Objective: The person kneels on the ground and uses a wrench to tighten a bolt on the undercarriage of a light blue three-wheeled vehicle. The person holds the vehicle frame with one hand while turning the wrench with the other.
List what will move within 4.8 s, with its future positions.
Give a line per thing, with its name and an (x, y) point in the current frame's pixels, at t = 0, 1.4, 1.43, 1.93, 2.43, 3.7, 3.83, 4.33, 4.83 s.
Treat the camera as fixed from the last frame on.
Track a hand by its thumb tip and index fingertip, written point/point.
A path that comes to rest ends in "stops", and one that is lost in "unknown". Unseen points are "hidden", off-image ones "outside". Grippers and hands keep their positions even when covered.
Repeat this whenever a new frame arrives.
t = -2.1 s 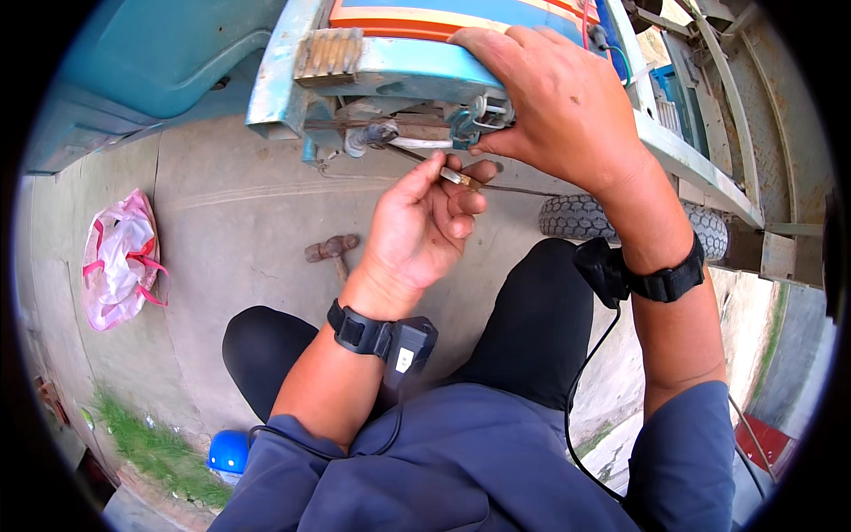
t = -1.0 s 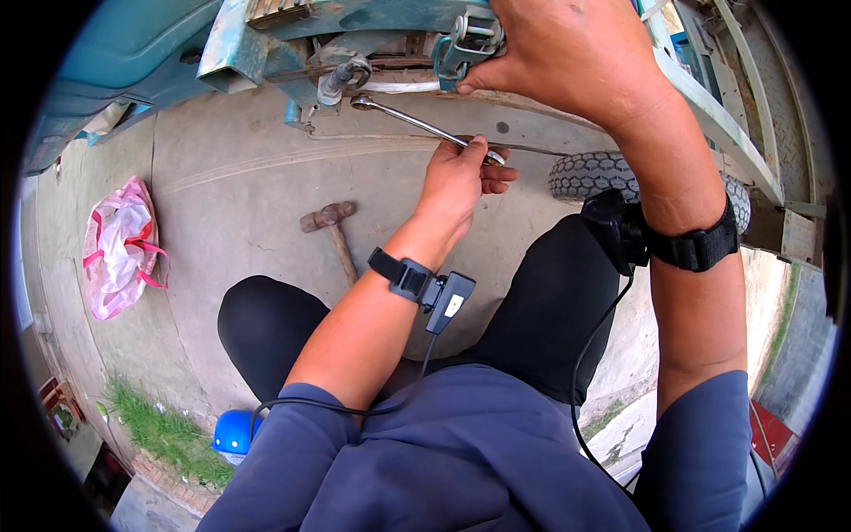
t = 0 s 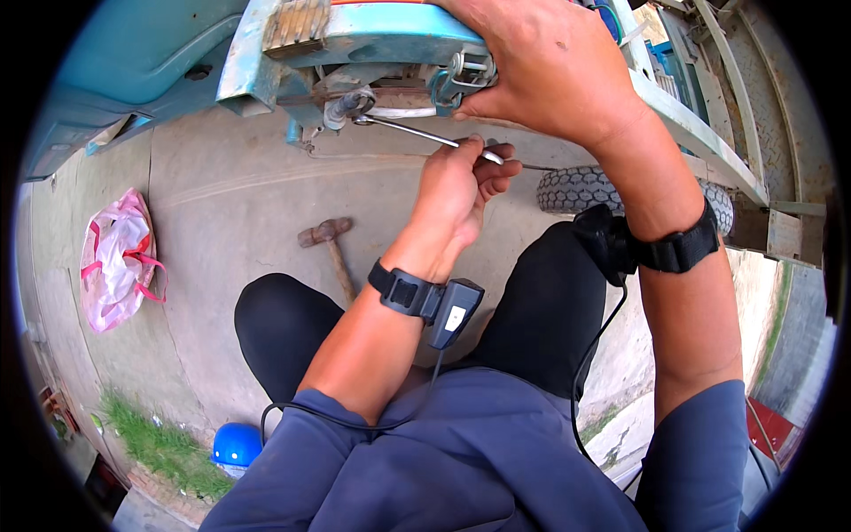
silver metal wrench: (425, 136) (401, 151) (403, 153) (415, 149) (416, 140) (418, 136) (422, 137) (429, 138) (413, 127)
left hand: (475, 141)/(487, 142) (438, 150)/(454, 154) (442, 154)/(459, 158) (463, 158)/(469, 162) (465, 142)/(469, 145) (471, 139)/(479, 143) (471, 142)/(479, 147) (478, 140)/(485, 146) (445, 125)/(471, 124)

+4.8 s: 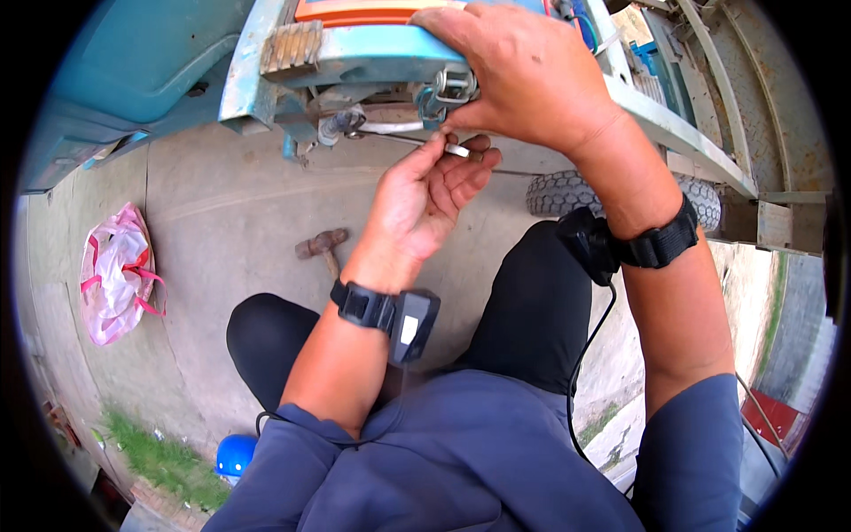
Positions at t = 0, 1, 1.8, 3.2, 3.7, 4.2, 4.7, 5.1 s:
silver metal wrench: (406, 140) (413, 138) (412, 152) (423, 136) (416, 140) (415, 146) (407, 157) (407, 155)
left hand: (436, 137)/(461, 136) (440, 130)/(460, 127) (453, 157)/(450, 158) (452, 129)/(467, 129) (446, 136)/(464, 135) (448, 139)/(464, 140) (452, 159)/(453, 160) (447, 162)/(445, 162)

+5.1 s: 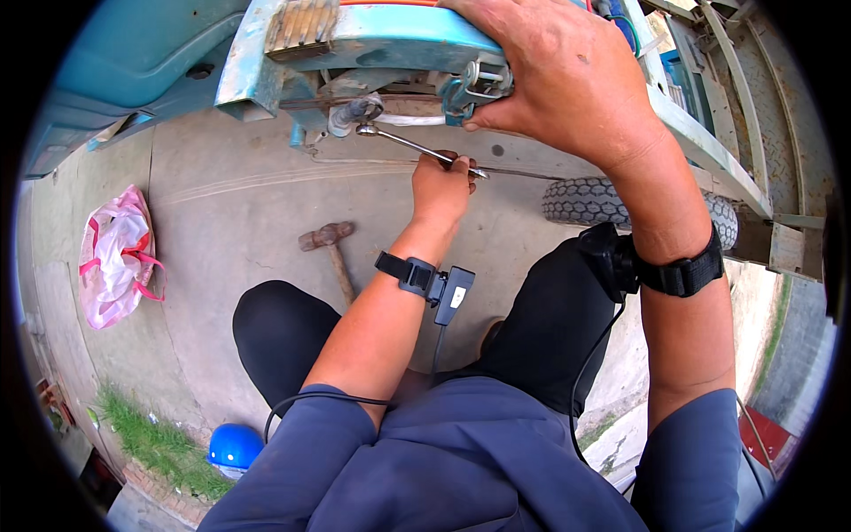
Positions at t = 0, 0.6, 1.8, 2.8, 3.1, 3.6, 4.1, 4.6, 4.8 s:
silver metal wrench: (420, 149) (415, 153) (438, 140) (436, 138) (443, 143) (421, 176) (307, 159) (311, 150) (311, 148)
left hand: (463, 158)/(460, 158) (453, 166)/(448, 170) (472, 140)/(484, 142) (485, 139)/(498, 133) (488, 144)/(499, 145) (427, 216)/(419, 216) (282, 181)/(277, 173) (290, 168)/(278, 166) (290, 167)/(278, 165)
right hand: (493, 97)/(470, 1) (491, 95)/(472, 2) (491, 88)/(466, 7) (506, 101)/(462, 6) (508, 112)/(467, 6) (501, 108)/(462, 7) (495, 102)/(464, 7) stops

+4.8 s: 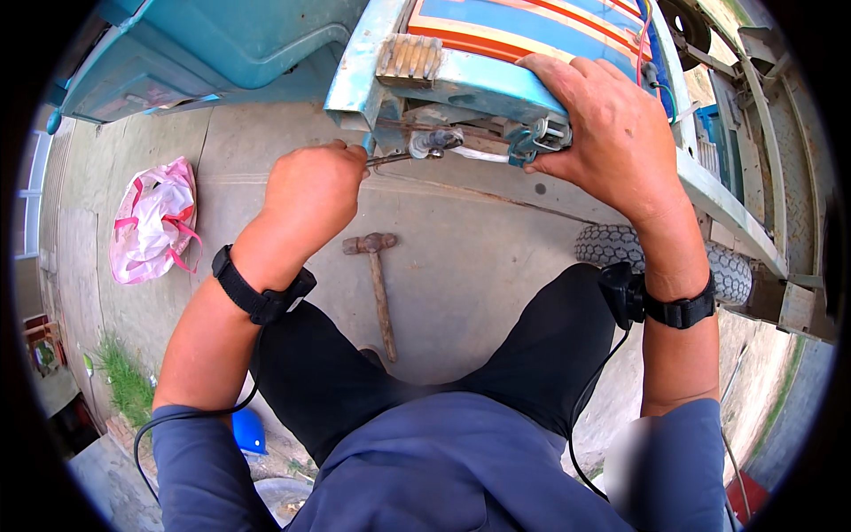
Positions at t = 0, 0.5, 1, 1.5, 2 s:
silver metal wrench: (380, 161) (377, 161) (379, 168) (430, 212) (441, 244)
left hand: (358, 174)/(347, 170) (348, 172)/(341, 168) (353, 184)/(344, 179) (399, 234)/(403, 228) (444, 271)/(440, 286)

